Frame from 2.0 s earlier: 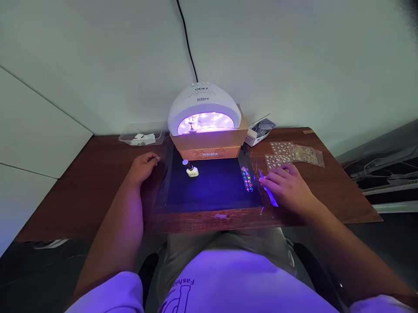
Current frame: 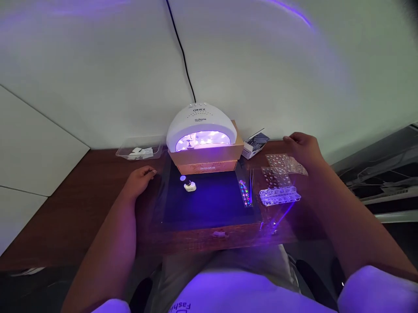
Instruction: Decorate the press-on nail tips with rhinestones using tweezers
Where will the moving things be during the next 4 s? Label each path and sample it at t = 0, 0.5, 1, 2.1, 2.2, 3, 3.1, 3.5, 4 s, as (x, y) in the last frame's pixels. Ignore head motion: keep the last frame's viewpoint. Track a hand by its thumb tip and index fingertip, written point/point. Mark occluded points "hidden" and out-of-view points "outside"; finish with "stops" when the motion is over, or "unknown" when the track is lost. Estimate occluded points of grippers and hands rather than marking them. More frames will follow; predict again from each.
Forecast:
white alcohol wipe packet: hidden hidden hidden (283, 133) (279, 143) (232, 241) (232, 237) (233, 241) (234, 255)
left hand: (158, 169)/(155, 175) (156, 169)/(153, 174) (157, 168)/(154, 174) (157, 168)/(155, 171) (157, 168)/(155, 171) (224, 234)/(224, 241) (223, 232)/(222, 238) (224, 238)/(222, 245) (231, 243)/(226, 257)
right hand: (283, 137)/(284, 146) (265, 139)/(268, 135) unknown

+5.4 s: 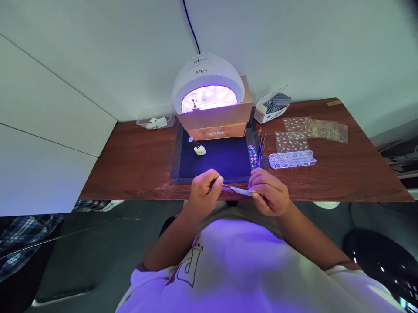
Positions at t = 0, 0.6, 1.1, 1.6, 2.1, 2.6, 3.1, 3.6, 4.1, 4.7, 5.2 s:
white alcohol wipe packet: (240, 191) (243, 189) (240, 185) (238, 184) (235, 199) (232, 201) (233, 202) (237, 206) (241, 205) (237, 203) (235, 204)
torn white packet strip: (223, 184) (150, 155) hidden hidden hidden hidden hidden hidden hidden hidden hidden
left hand: (221, 179)/(217, 190) (145, 153)/(149, 155) (154, 116)/(149, 115) (151, 124)/(150, 126) (230, 209)/(234, 194) (226, 202)/(227, 196) (229, 206)/(228, 195) (229, 210)/(235, 205) (228, 210)/(236, 211) (228, 208)/(236, 210) (226, 207)/(233, 209)
right hand: (251, 194)/(251, 201) (252, 186)/(249, 190) (249, 183)/(245, 186) (247, 183)/(243, 186) (235, 186)/(237, 195) (236, 190)/(237, 198) (244, 202)/(239, 206) (246, 207)/(240, 211) (247, 207)/(242, 211) (246, 205)/(241, 208) (243, 207)/(237, 207)

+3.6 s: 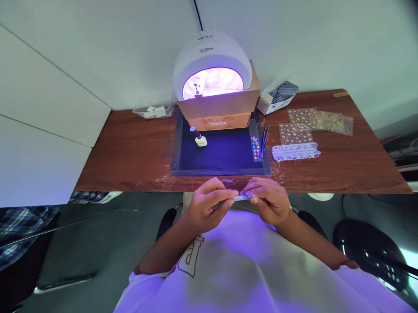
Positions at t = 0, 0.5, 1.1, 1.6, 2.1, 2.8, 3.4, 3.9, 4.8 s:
white alcohol wipe packet: (242, 197) (245, 196) (242, 194) (239, 195) (239, 195) (238, 192) (239, 192) (239, 190) (243, 210)
left hand: (233, 201)/(241, 196) (231, 202)/(241, 202) (231, 199)/(241, 201) (229, 198)/(238, 200) (230, 198)/(237, 201) (232, 196)/(237, 199) (234, 194)/(235, 196) (234, 196)/(235, 198) (233, 206)/(234, 213)
right hand: (251, 198)/(245, 202) (252, 198)/(247, 202) (251, 196)/(246, 198) (248, 198)/(241, 198) (248, 201)/(241, 200) (249, 198)/(242, 198) (247, 197)/(241, 197) (244, 192)/(240, 193) (240, 198)/(233, 202)

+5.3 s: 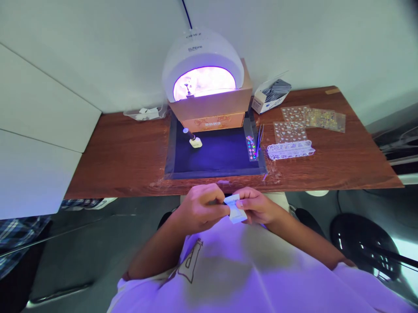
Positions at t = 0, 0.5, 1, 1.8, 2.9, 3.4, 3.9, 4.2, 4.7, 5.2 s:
white alcohol wipe packet: (236, 209) (233, 207) (219, 184) (144, 108) hidden hidden hidden hidden hidden hidden
small white wipe pad: hidden (218, 209) (217, 199) hidden (162, 136) (153, 134) stops
left hand: (225, 209)/(226, 215) (212, 212)/(216, 214) (214, 201)/(213, 201) (136, 92)/(131, 92) (161, 135)/(159, 136) (153, 130)/(151, 135) (154, 134)/(152, 136) stops
right hand: (236, 204)/(236, 211) (237, 201)/(237, 210) (220, 186)/(228, 198) (244, 182)/(239, 176) (244, 180)/(239, 177) (241, 180)/(236, 178) (237, 182)/(233, 178) stops

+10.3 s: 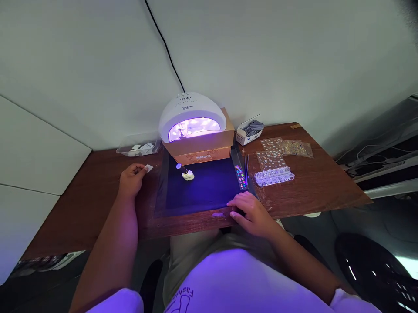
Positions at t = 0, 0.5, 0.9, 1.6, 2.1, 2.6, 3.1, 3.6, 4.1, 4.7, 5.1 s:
right hand: (230, 212)/(227, 210) (230, 212)/(228, 210) (231, 213)/(228, 210) (230, 212)/(228, 210) (231, 213)/(228, 211) (231, 213)/(228, 211) (231, 213)/(228, 211) (230, 217)/(227, 215) (229, 218)/(226, 215) (228, 217)/(226, 215) (228, 221)/(224, 217)

